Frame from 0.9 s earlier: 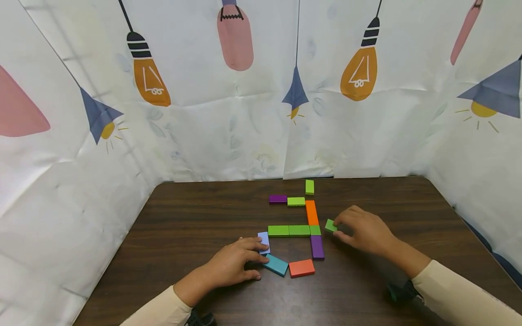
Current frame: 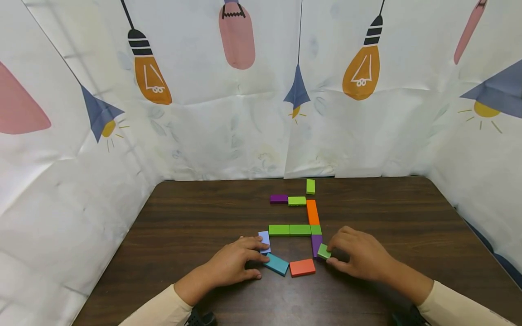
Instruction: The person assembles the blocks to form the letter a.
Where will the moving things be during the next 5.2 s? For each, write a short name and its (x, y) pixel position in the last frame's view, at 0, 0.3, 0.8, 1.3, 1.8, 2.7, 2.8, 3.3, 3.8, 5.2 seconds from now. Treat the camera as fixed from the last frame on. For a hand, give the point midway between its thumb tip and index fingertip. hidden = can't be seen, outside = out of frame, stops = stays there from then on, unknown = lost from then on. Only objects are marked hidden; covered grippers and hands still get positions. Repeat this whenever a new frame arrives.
small green square block: (325, 252) (324, 259) (323, 266) stops
lime green rectangular block: (311, 187) (311, 187) (311, 187) (311, 187) (311, 187) (311, 187) (311, 187) (310, 187) (314, 188) (333, 193)
right hand: (323, 260) (322, 269) (322, 277) (320, 277) (320, 259) (317, 199) (315, 197) (309, 193) (311, 195) (330, 198)

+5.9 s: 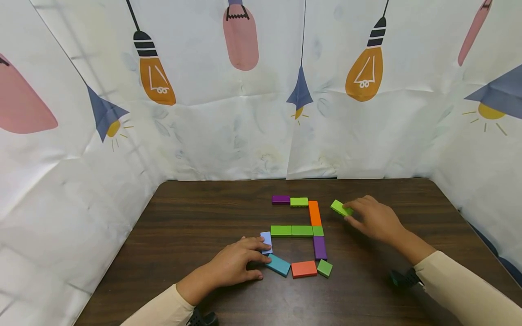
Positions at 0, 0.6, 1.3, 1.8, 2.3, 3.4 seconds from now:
lime green rectangular block: (341, 209) (345, 225) (345, 248) (344, 260) (344, 269) (343, 277)
right hand: (340, 216) (343, 233) (343, 258) (342, 269) (343, 280) (341, 289)

